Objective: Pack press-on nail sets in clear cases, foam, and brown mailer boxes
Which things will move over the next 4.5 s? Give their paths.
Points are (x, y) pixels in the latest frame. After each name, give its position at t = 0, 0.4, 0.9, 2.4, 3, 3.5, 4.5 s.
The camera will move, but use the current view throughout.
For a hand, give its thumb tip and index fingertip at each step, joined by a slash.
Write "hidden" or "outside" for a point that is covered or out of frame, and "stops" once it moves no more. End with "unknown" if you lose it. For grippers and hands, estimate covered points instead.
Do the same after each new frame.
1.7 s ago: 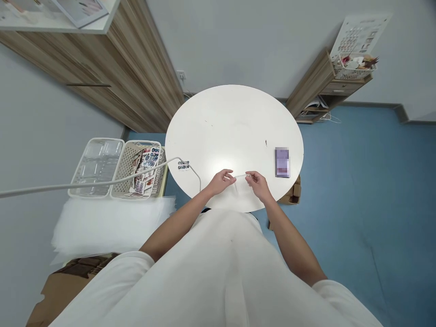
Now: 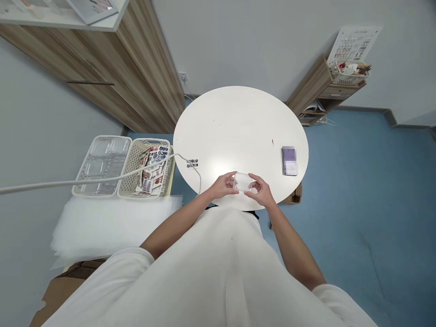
clear plastic case: (243, 183) (244, 183) (244, 177) (241, 179) (243, 170) stops
left hand: (239, 194)/(238, 172) (241, 193)/(239, 174) (241, 190)/(237, 170) (237, 194)/(234, 184) (239, 187)/(237, 178) (236, 190)/(233, 179) (192, 171)/(189, 159)
right hand: (245, 193)/(249, 175) (246, 193)/(250, 177) (248, 185)/(250, 172) (247, 190)/(247, 185) (248, 182)/(247, 178) (248, 185)/(249, 178) (199, 170)/(200, 158)

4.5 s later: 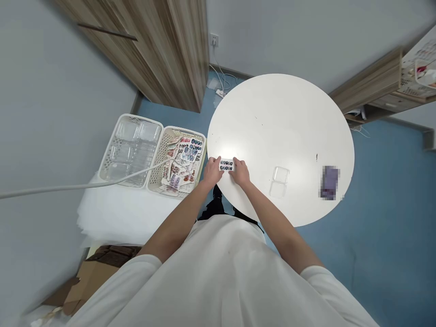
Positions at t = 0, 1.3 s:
card of dark press-on nails: (227, 165) (274, 194)
left hand: (223, 172)/(221, 158) (266, 199)/(271, 187)
right hand: (231, 172)/(233, 158) (274, 201)/(279, 186)

